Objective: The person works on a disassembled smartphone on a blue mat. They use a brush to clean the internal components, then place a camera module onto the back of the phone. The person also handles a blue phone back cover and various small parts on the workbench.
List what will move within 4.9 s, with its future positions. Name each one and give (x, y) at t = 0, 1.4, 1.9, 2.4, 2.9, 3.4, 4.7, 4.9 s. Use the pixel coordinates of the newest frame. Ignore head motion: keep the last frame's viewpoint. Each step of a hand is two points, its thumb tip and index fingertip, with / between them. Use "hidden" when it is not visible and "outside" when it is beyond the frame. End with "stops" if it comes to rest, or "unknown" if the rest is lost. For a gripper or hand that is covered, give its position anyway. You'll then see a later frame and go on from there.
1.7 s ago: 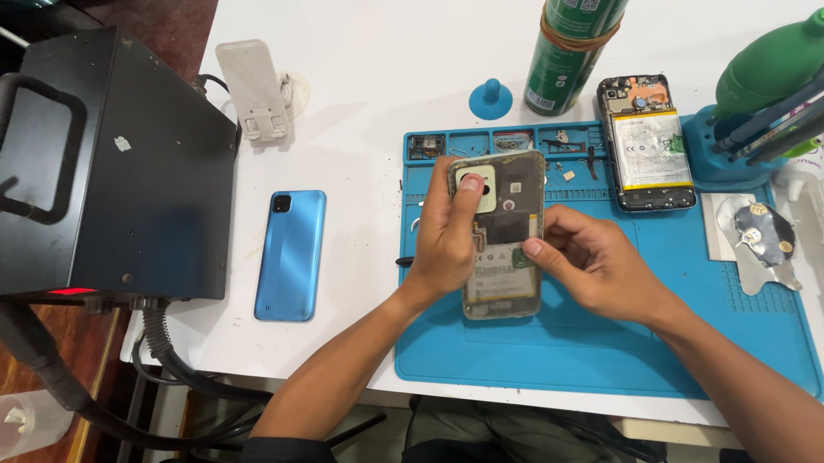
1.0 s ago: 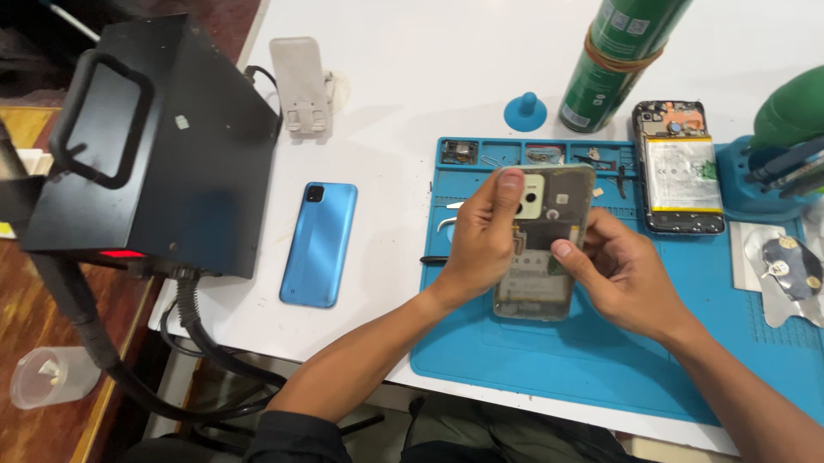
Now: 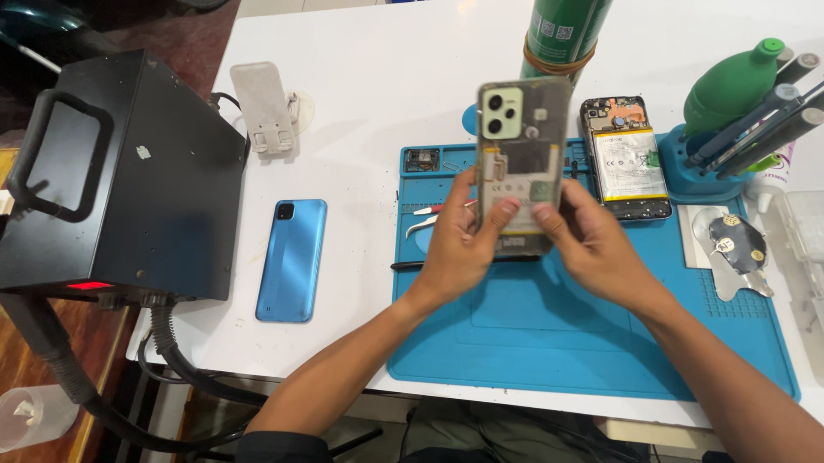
phone in clear case: (521, 167) (483, 149) (477, 150) (477, 152) (480, 151) (479, 150) (550, 207) (546, 208)
left hand: (512, 205)/(504, 166) (488, 188)/(478, 168) (479, 185)/(472, 169) (483, 188)/(473, 169) (483, 189)/(475, 169) (487, 190)/(475, 167) (529, 232)/(530, 208) (518, 218)/(534, 209)
right hand: (540, 213)/(527, 193) (518, 243)/(512, 221) (540, 222)/(508, 221) (542, 220)/(514, 227) (520, 244)/(509, 221) (536, 230)/(514, 217) (564, 199)/(570, 180) (561, 198)/(564, 181)

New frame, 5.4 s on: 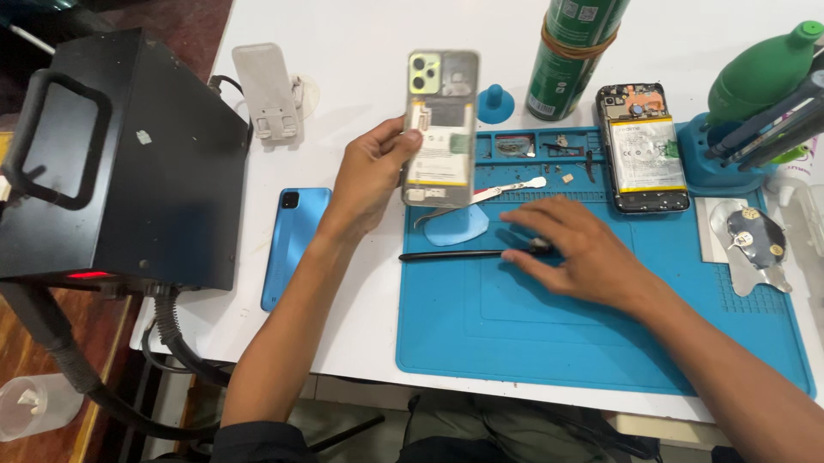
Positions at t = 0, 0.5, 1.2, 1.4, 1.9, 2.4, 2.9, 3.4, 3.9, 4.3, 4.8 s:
phone in clear case: (440, 129) (402, 148) (360, 171) (368, 193) (367, 238) (445, 294) (470, 296) stops
black cleaning brush: (474, 253) (474, 253) (474, 253) (452, 251) (452, 245) (508, 205) (510, 225) (514, 259) stops
red-handled pry knife: (489, 192) (489, 192) (461, 213) (460, 215) (465, 227) (467, 221) (470, 213) (391, 219) (410, 296) stops
curved silver tweezers: (463, 203) (463, 203) (458, 211) (457, 212) (459, 226) (526, 189) (540, 193) (553, 197) stops
light blue plastic pry pick: (456, 226) (456, 226) (456, 226) (456, 226) (449, 221) (521, 208) (508, 199) (525, 209) stops
left hand: (417, 135)/(427, 123) (381, 148)/(387, 138) (339, 170)/(351, 164) (346, 195)/(355, 184) (344, 241)/(350, 222) (429, 292)/(432, 274) (453, 292)/(440, 277) (394, 219)/(413, 223) (417, 255)/(408, 256) (381, 184)/(375, 181) (376, 166)/(371, 159)
right hand: (511, 260)/(509, 220) (517, 268)/(520, 231) (480, 241)/(469, 207) (481, 257)/(465, 216) (464, 251)/(457, 198) (533, 208)/(525, 183) (477, 212)/(486, 198) (426, 266)/(388, 260) (421, 180)/(405, 170) (416, 183)/(396, 175) (419, 170)/(423, 164)

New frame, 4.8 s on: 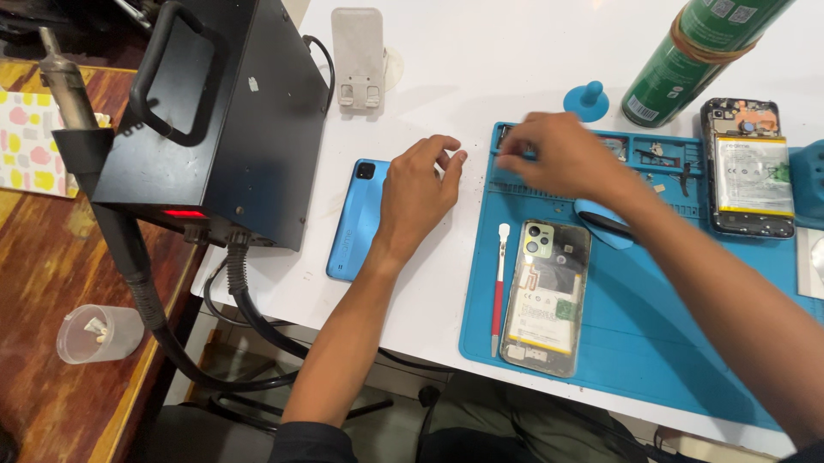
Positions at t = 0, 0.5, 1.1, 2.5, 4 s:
black cleaning brush: (612, 226) (612, 226) (528, 249) (437, 143) (410, 198)
left hand: (463, 157)/(458, 149) (503, 171)/(471, 202) (544, 260)/(556, 242) (420, 159)/(424, 154) (383, 205)/(386, 208)
right hand: (504, 167)/(507, 162) (646, 230)/(662, 221) (566, 255)/(565, 236) (519, 163)/(524, 122) (525, 168)/(522, 121)

